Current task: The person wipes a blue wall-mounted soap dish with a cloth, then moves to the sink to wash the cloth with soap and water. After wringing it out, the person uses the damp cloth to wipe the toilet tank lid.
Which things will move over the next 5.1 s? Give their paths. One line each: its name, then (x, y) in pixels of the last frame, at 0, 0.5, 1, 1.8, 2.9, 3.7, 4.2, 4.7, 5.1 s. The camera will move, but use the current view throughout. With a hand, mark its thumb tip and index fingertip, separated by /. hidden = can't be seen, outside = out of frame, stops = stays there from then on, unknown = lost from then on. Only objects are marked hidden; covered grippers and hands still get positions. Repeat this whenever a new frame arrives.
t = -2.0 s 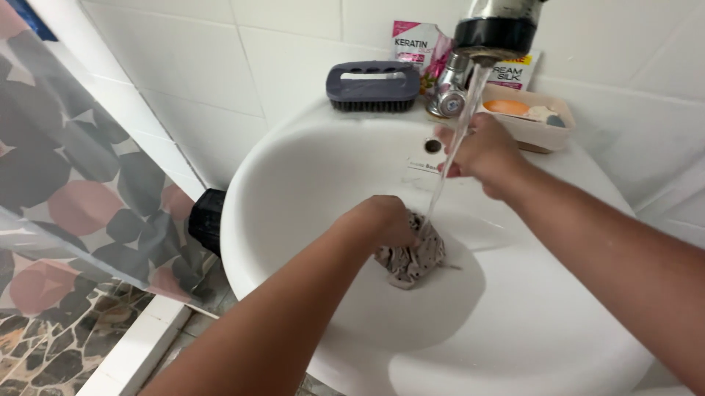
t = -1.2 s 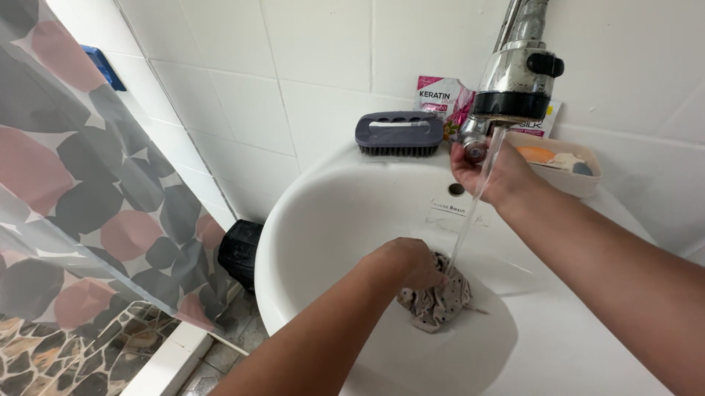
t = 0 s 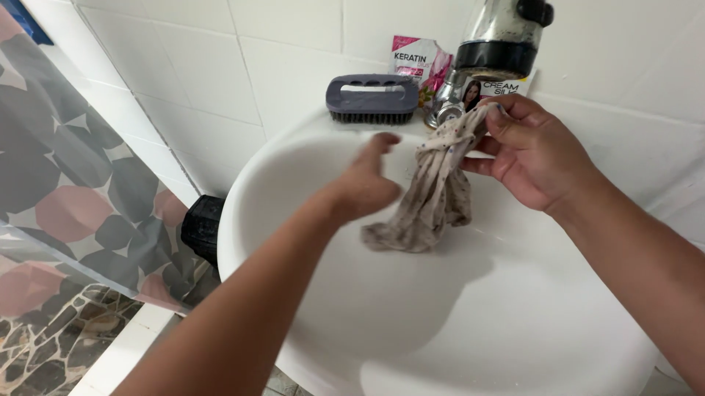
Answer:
beige polka-dot cloth: (435, 187) (425, 179) (470, 194) (479, 213) (452, 217) (450, 205) (428, 227) stops
left hand: (389, 195)/(398, 140) (384, 168)/(399, 141) (483, 139)/(450, 143) (484, 161)/(468, 180) (474, 182)/(459, 192) (479, 160)/(468, 170) (445, 171)/(449, 194) (407, 191)/(422, 187) (384, 200)/(416, 209)
right hand: (488, 112)/(486, 105) (500, 190)/(490, 190) (467, 172)/(449, 206) (474, 180)/(459, 207) (427, 232)/(429, 235) (445, 240)/(451, 233) (414, 255)/(424, 248) (429, 240)/(437, 236) (446, 238)/(442, 225)

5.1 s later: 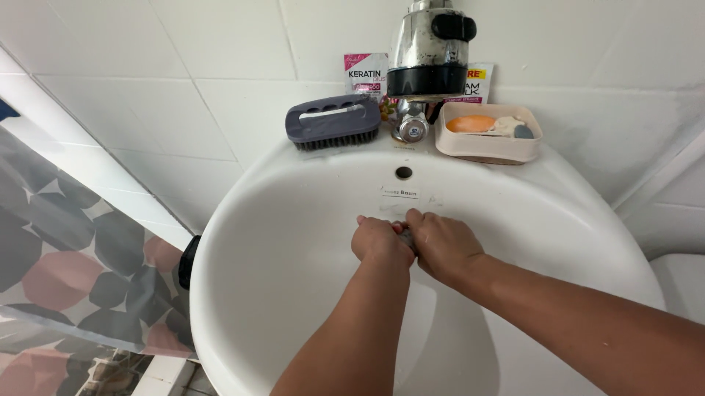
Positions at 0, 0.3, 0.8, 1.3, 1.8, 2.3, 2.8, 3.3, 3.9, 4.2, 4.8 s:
beige polka-dot cloth: (407, 238) (405, 221) (416, 233) (421, 243) (430, 224) (412, 206) (400, 215) (397, 220) (397, 207) (399, 201) (411, 247)
left hand: (355, 219)/(388, 223) (371, 189)/(393, 198) (418, 215)/(415, 216) (376, 215)/(377, 217) (397, 210)/(398, 227) (365, 169)/(351, 173) (290, 170)/(293, 150) (290, 187)/(294, 148) (271, 163)/(260, 150) (255, 161)/(248, 150) (330, 165)/(339, 173)
right hand: (425, 246)/(419, 233) (414, 239)/(411, 211) (429, 250)/(415, 214) (442, 236)/(444, 226) (484, 168)/(480, 160) (486, 144)/(489, 134) (510, 165)/(510, 160) (518, 198)/(509, 183) (527, 193)/(521, 172) (550, 158)/(537, 150) (513, 197)/(492, 159)

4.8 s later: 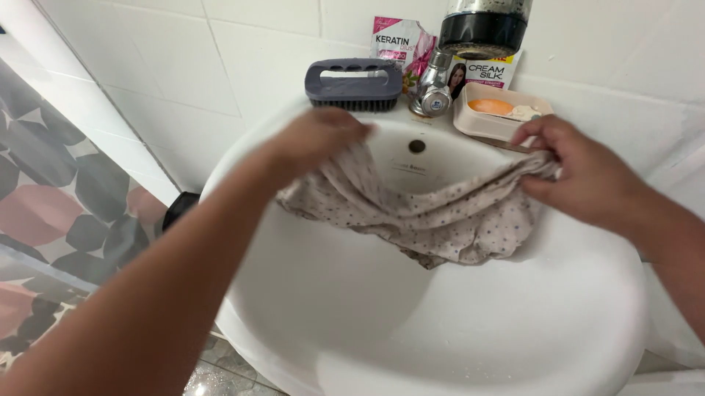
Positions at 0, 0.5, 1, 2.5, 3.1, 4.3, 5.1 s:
beige polka-dot cloth: (424, 220) (430, 215) (415, 202) (481, 191) (417, 200) (455, 189) (505, 159)
left hand: (360, 125)/(364, 136) (420, 164)/(420, 171) (434, 139)/(429, 139) (421, 215)/(403, 161) (432, 100)/(418, 122) (442, 166)/(451, 148) (448, 159)/(446, 161)
right hand: (528, 185)/(515, 146) (479, 182)/(479, 174) (477, 215)/(473, 219) (528, 136)/(526, 125) (458, 171)/(474, 175) (486, 92)/(515, 89) (595, 46)/(617, 63)

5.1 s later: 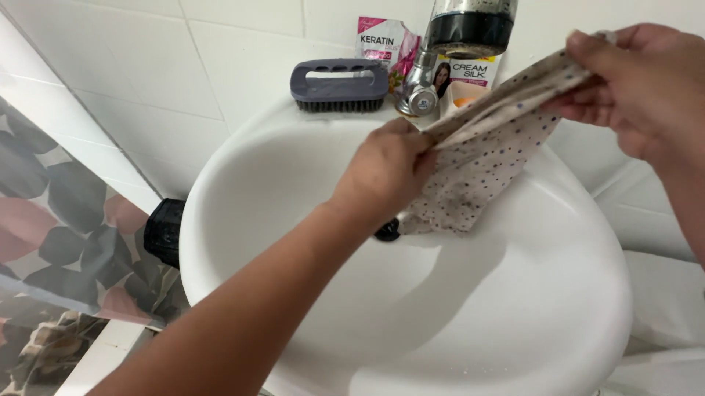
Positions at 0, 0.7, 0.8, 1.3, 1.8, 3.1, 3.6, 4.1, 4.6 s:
beige polka-dot cloth: (485, 148) (525, 177) (549, 182) outside outside outside (687, 283) outside outside
left hand: (431, 151)/(429, 153) (454, 165)/(474, 151) (499, 157)/(506, 150) outside outside outside outside/(693, 289) outside outside
right hand: (565, 38)/(585, 54) (628, 124)/(632, 150) (669, 124)/(671, 151) outside outside outside outside outside outside

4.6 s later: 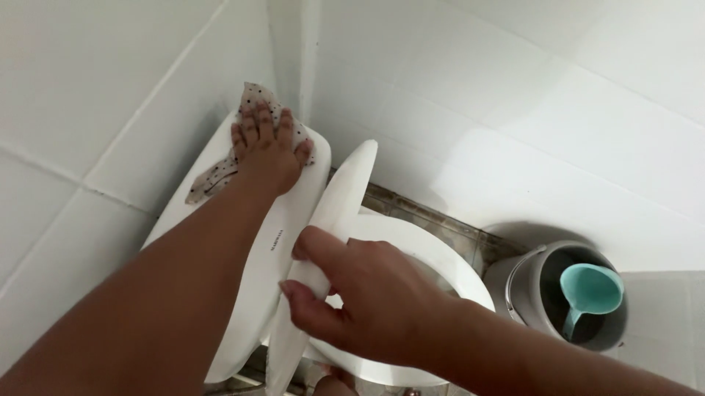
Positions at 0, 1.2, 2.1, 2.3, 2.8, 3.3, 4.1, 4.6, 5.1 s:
beige polka-dot cloth: (256, 137) (252, 150) (191, 208) (163, 255) (162, 323) (174, 226) (160, 255) (174, 211) (190, 300)
white toilet seat lid: (319, 259) (320, 258) (320, 247) (315, 242) (302, 237) (313, 239) stops
left hand: (309, 140)/(284, 109) (298, 156)/(287, 125) (229, 215)/(203, 186) (210, 266)/(180, 236) (209, 329)/(175, 303) (209, 246)/(197, 214) (194, 282)/(185, 246) (209, 230)/(196, 201) (228, 321)/(218, 285)
right hand: (290, 292)/(307, 271) (296, 288)/(312, 268) (291, 286)/(307, 270) (287, 284)/(309, 277) (282, 298)/(306, 283) (285, 284)/(309, 278) (293, 278)/(312, 271) (290, 281)/(308, 274) (288, 282)/(306, 272)

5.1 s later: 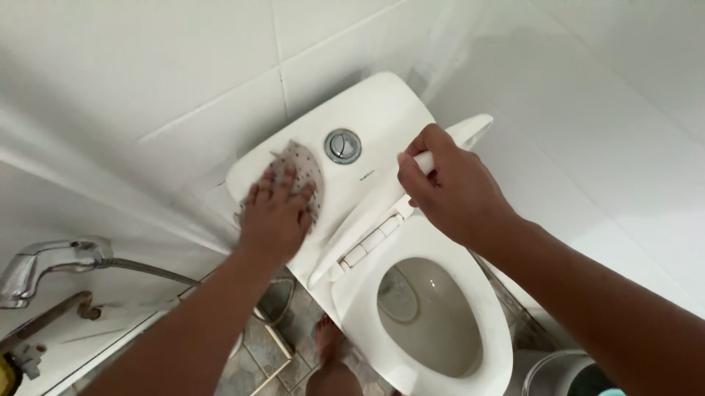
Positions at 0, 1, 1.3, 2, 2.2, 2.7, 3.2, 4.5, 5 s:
beige polka-dot cloth: (291, 181) (298, 190) (267, 158) (267, 183) (301, 189) (309, 162) (344, 162) (277, 182) (302, 212)
white toilet seat lid: (393, 192) (402, 185) (400, 185) (399, 189) (398, 188) (399, 185) (406, 180) (403, 196) (465, 282)
left hand: (307, 212)/(311, 184) (307, 219)/(311, 186) (283, 175)/(273, 148) (292, 197)/(279, 177) (313, 199)/(322, 166) (333, 171)/(327, 137) (388, 150)/(396, 121) (284, 182)/(271, 154) (308, 246)/(313, 216)
right hand: (403, 158)/(412, 166) (406, 158)/(419, 163) (404, 158)/(415, 164) (402, 158)/(412, 166) (403, 157)/(412, 162) (405, 159)/(417, 167) (404, 161)/(412, 166) (413, 167)/(424, 173) (510, 275)/(504, 260)

